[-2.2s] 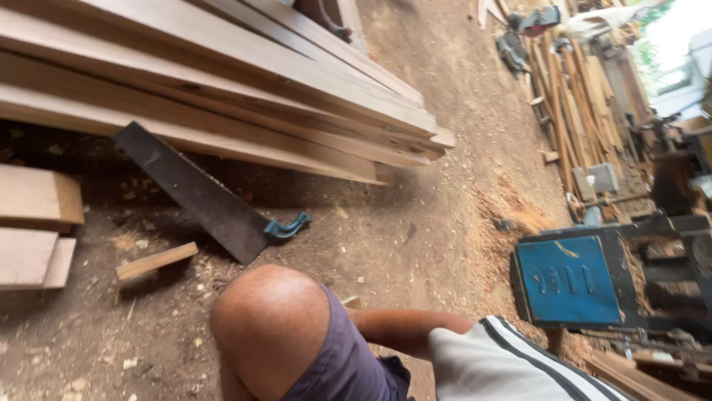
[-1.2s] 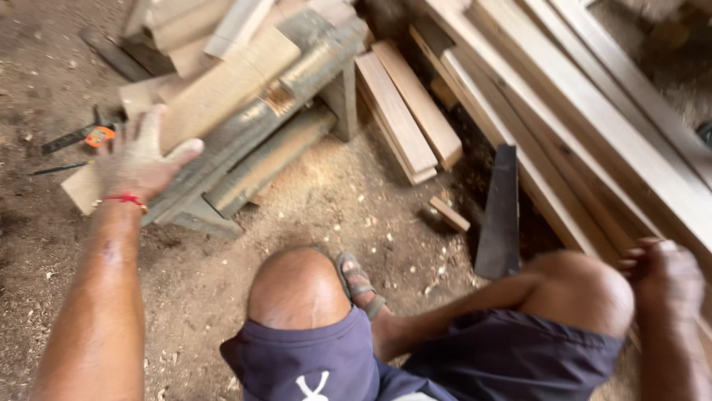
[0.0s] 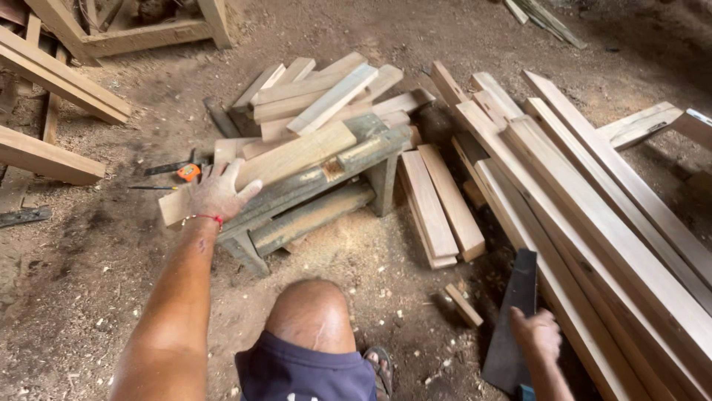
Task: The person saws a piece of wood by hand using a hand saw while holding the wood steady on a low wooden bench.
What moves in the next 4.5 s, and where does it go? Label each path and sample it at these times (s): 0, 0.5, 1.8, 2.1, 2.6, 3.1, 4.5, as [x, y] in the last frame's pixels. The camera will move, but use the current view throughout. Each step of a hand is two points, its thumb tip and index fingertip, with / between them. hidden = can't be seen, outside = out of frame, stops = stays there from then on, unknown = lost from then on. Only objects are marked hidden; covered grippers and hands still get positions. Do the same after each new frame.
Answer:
hand saw with blue handle: [515, 329] [486, 322] [490, 275] [457, 216] [383, 198] [366, 191] [338, 168]
wooden plank with pencil marks: [261, 170] [254, 169] [241, 193] [245, 187] [247, 187] [241, 189] [240, 189]
left hand: [261, 185]/[240, 159] [282, 192]/[258, 147] [308, 205]/[291, 150] [315, 198]/[299, 144] stops
right hand: [513, 309]/[545, 319] [510, 320]/[511, 324] [489, 327]/[484, 326] [461, 314]/[448, 294] [412, 272]/[390, 267] [393, 250]/[375, 254] [355, 222]/[348, 230]

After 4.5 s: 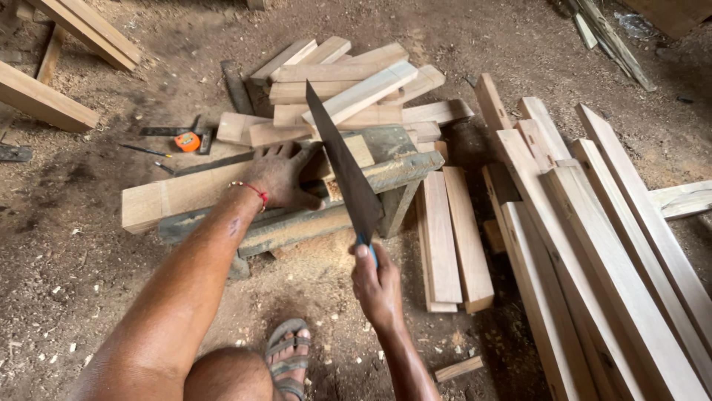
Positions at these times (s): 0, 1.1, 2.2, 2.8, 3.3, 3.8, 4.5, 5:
hand saw with blue handle: [356, 186] [378, 238] [353, 166] [349, 157] [362, 189] [389, 259] [390, 256] [362, 188]
right hand: [363, 254]/[353, 257] [395, 322]/[388, 324] [365, 234]/[367, 223] [362, 225]/[364, 217] [374, 261]/[379, 248] [405, 347]/[406, 328] [404, 349]/[403, 334] [373, 270]/[383, 254]

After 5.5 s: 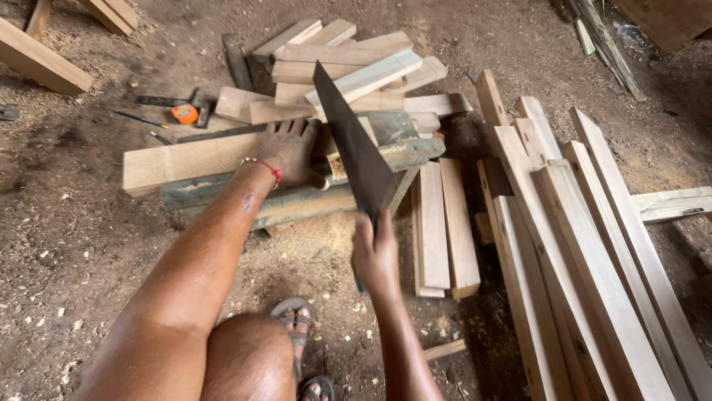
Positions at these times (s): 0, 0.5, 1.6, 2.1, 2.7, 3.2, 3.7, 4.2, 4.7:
hand saw with blue handle: [360, 159] [392, 243] [384, 234] [372, 197] [384, 234] [398, 264] [376, 200] [355, 147] [378, 216]
right hand: [363, 227]/[368, 219] [395, 317]/[396, 299] [392, 318]/[395, 301] [379, 269]/[388, 259] [388, 307]/[392, 302] [403, 348]/[404, 334] [380, 280]/[380, 275] [362, 217]/[368, 211] [384, 291]/[390, 282]

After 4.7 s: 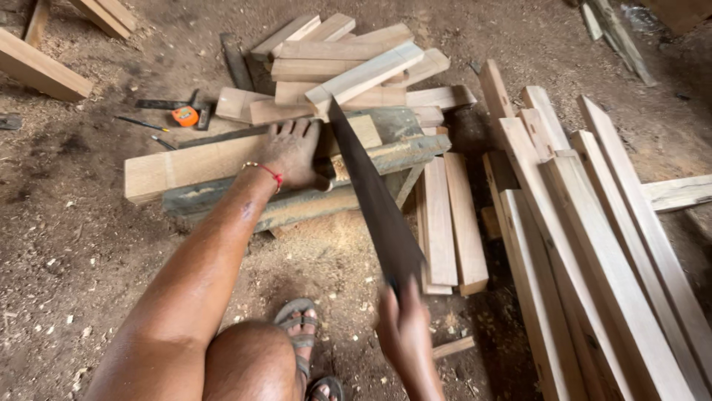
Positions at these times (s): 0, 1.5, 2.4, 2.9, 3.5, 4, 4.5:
hand saw with blue handle: [380, 214] [391, 234] [363, 169] [371, 181] [381, 203] [401, 255] [390, 233]
right hand: [388, 288]/[394, 279] [401, 310]/[405, 304] [373, 242]/[379, 232] [379, 252]/[381, 248] [389, 272]/[392, 270] [407, 336]/[403, 332] [399, 310]/[391, 310]

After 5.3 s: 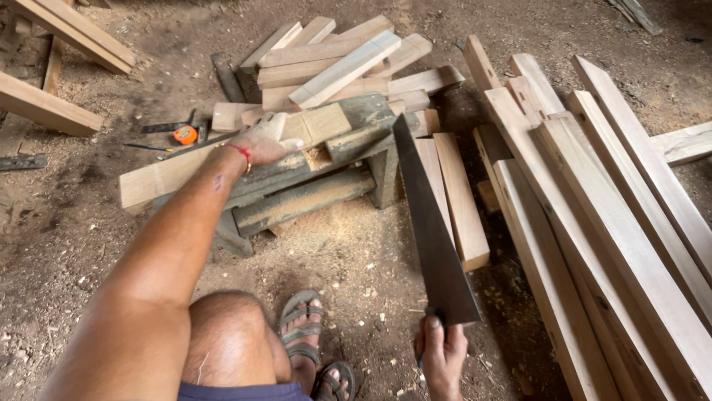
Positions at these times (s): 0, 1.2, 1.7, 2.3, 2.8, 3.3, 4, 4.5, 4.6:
hand saw with blue handle: [434, 239] [430, 232] [436, 233] [425, 215] [353, 190] [347, 186] [334, 169] [357, 208] [347, 190]
wooden plank with pencil marks: [237, 154] [230, 166] [235, 157] [240, 156] [239, 155] stops
left hand: [303, 147]/[287, 119] [299, 161]/[302, 127] [298, 147]/[294, 114] [309, 185]/[290, 114] stops
right hand: [434, 318]/[427, 319] [433, 303]/[423, 310] [436, 303]/[424, 313] [415, 303]/[409, 300] [372, 259]/[368, 266] [363, 253]/[363, 251] [351, 236]/[353, 230] [371, 280]/[370, 277] [363, 261]/[363, 260]

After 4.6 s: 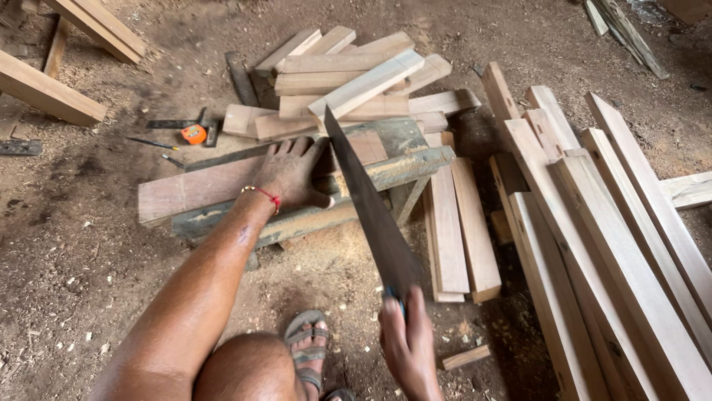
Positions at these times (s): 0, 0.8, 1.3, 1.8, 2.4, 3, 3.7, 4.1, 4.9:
hand saw with blue handle: [378, 221] [388, 242] [393, 249] [368, 186] [359, 165] [391, 239] [381, 220] [398, 261] [407, 283]
right hand: [392, 299]/[389, 295] [403, 319]/[401, 314] [407, 329]/[405, 319] [381, 266]/[384, 257] [371, 238]/[373, 233] [399, 316]/[393, 314] [398, 300]/[398, 289] [413, 344]/[406, 339] [415, 361]/[410, 352]

